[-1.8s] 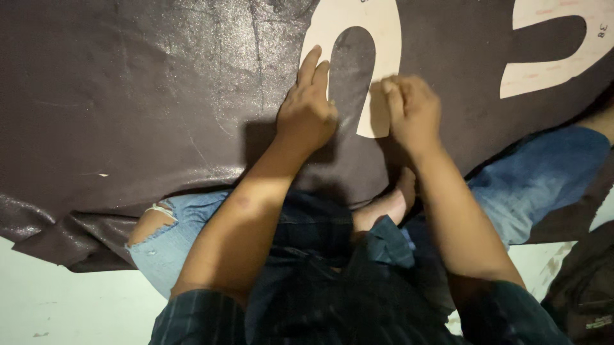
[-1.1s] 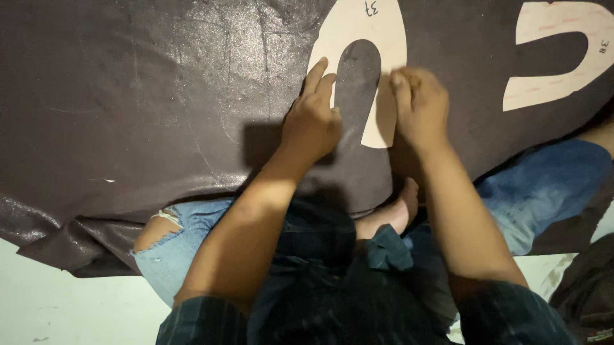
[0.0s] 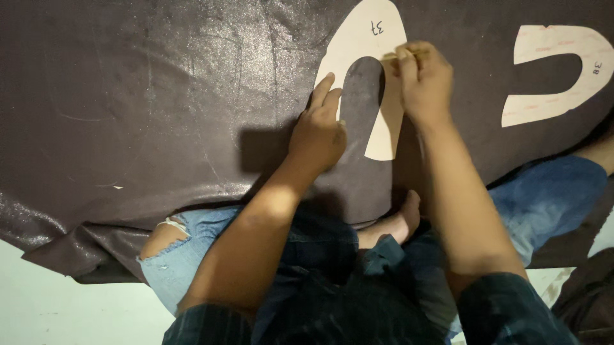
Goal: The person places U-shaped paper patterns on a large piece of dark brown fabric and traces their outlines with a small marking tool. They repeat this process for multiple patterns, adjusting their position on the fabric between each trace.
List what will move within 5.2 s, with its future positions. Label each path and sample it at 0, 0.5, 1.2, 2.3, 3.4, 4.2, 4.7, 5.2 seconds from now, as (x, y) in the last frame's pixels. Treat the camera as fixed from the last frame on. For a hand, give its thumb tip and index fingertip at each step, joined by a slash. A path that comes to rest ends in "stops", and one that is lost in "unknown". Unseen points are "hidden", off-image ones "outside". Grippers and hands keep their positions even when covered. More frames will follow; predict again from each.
small thin marking tool: (393, 55) (379, 54) (358, 61) (343, 145) (344, 146) (320, 153) stops
left hand: (335, 122)/(338, 88) (336, 123)/(339, 89) (336, 120)/(340, 87) (330, 115)/(339, 93) (345, 104)/(348, 85) (347, 101)/(345, 79) (350, 98)/(349, 79) (352, 96)/(350, 78)
right hand: (400, 42)/(398, 45) (389, 44)/(385, 45) (367, 59)/(366, 57) (352, 149)/(350, 145) (355, 152)/(352, 149) (334, 159)/(328, 153) stops

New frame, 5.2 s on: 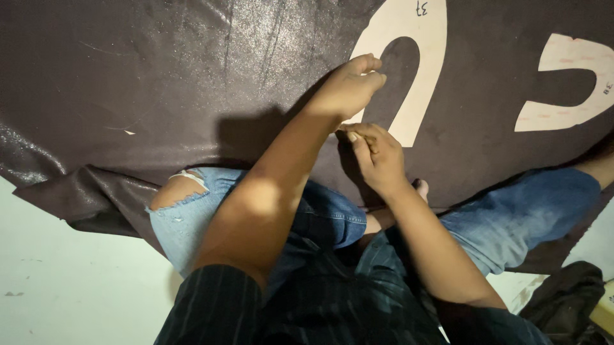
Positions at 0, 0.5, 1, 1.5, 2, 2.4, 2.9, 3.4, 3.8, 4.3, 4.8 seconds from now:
small thin marking tool: (344, 130) (340, 131) (343, 132) (368, 134) (353, 134) (365, 133) (397, 44) (429, 83) (391, 141) hidden hidden
left hand: (383, 76)/(380, 59) (379, 59)/(378, 58) (378, 62)/(380, 61) (379, 64)/(379, 62) (379, 65)/(379, 64) (381, 67)/(380, 65) (381, 68)/(379, 67) (379, 68)/(372, 63) (371, 71)/(365, 66) (332, 89)/(330, 71) (324, 115)/(325, 111)
right hand: (353, 136)/(347, 129) (345, 136)/(343, 131) (357, 141)/(352, 134) (378, 139)/(375, 134) (362, 141)/(359, 135) (377, 136)/(375, 132) (407, 34)/(405, 33) (435, 77)/(432, 80) (403, 147)/(400, 145) (410, 132)/(404, 119) (399, 132)/(403, 113)

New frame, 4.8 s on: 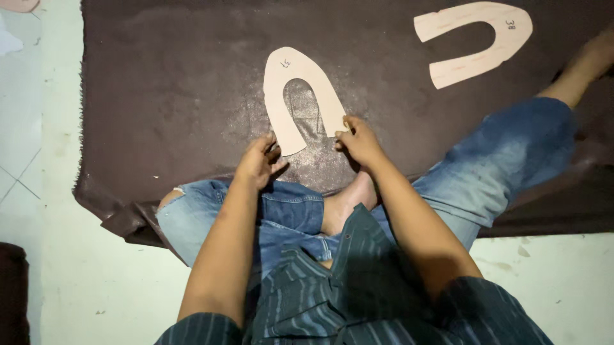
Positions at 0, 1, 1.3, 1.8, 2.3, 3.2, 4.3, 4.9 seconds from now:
U-shaped paper pattern marked 37: (293, 70) (392, 115) (378, 139) (387, 136) (359, 151) (337, 158) stops
left hand: (270, 136)/(274, 135) (319, 178)/(314, 148) (326, 191)/(334, 172) (324, 152)/(317, 125) (275, 136)/(261, 121) (299, 141)/(296, 120) (290, 139)/(298, 121) (302, 145)/(298, 122)
right hand: (338, 132)/(341, 120) (424, 100)/(426, 99) (406, 125)/(406, 127) (410, 113)/(412, 118) (389, 137)/(390, 140) (367, 139)/(370, 137) (367, 140)/(372, 135) (367, 142)/(375, 138)

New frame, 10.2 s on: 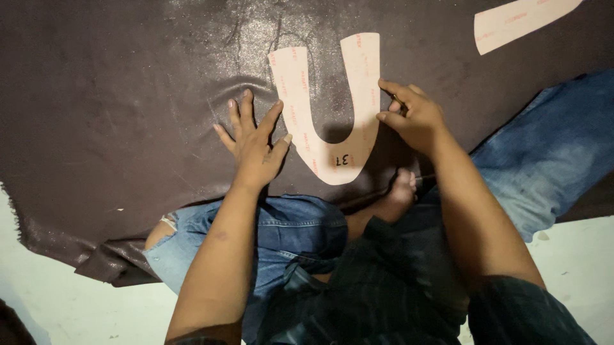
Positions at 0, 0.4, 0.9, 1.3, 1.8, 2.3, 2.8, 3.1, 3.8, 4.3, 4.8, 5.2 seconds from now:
U-shaped paper pattern marked 37: (337, 153) (337, 152) (337, 152) (337, 152) (335, 149) (335, 149) (335, 148) (335, 149) (329, 149) (326, 147) (330, 146) (335, 140)
small thin marking tool: (399, 101) (400, 100) (401, 99) (401, 99) (397, 97) (395, 97) (397, 96) (396, 97) (390, 98) (385, 97) (387, 95) (390, 80)
left hand: (292, 139)/(281, 107) (292, 137)/(283, 105) (292, 139)/(284, 106) (290, 135)/(283, 106) (286, 134)/(280, 103) (277, 131)/(281, 101) (278, 131)/(282, 100) (299, 145)/(280, 101) (293, 144)/(278, 107) (306, 161)/(284, 109) (308, 156)/(292, 108) (312, 151)/(299, 106)
right hand: (382, 119)/(382, 83) (383, 117)/(385, 83) (382, 116)/(384, 83) (382, 116)/(384, 83) (381, 114)/(383, 80) (380, 114)/(381, 80) (381, 113)/(381, 80) (379, 114)/(381, 80) (374, 112)/(378, 79) (370, 113)/(371, 79) (374, 110)/(376, 77) (375, 89)/(379, 74)

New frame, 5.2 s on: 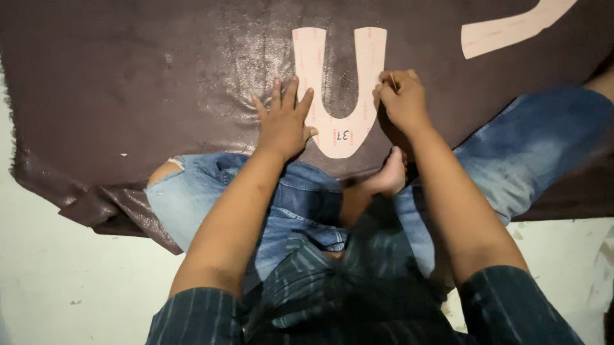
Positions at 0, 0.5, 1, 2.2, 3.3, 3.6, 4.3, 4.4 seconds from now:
U-shaped paper pattern marked 37: (339, 127) (345, 126) (356, 129) stops
small thin marking tool: (392, 80) (323, 71) (307, 98) (301, 49) (304, 34) (304, 31) (313, 31) (312, 32)
left hand: (317, 133)/(312, 89) (315, 132)/(309, 97) (334, 130)/(327, 123) (330, 128)/(321, 103) (339, 126)/(332, 118) stops
right hand: (379, 87)/(383, 75) (325, 69)/(329, 65) (310, 95)/(310, 96) (300, 48)/(303, 47) (308, 29)/(313, 29) (309, 24)/(313, 23) (321, 27)/(325, 28) (321, 30)/(324, 28)

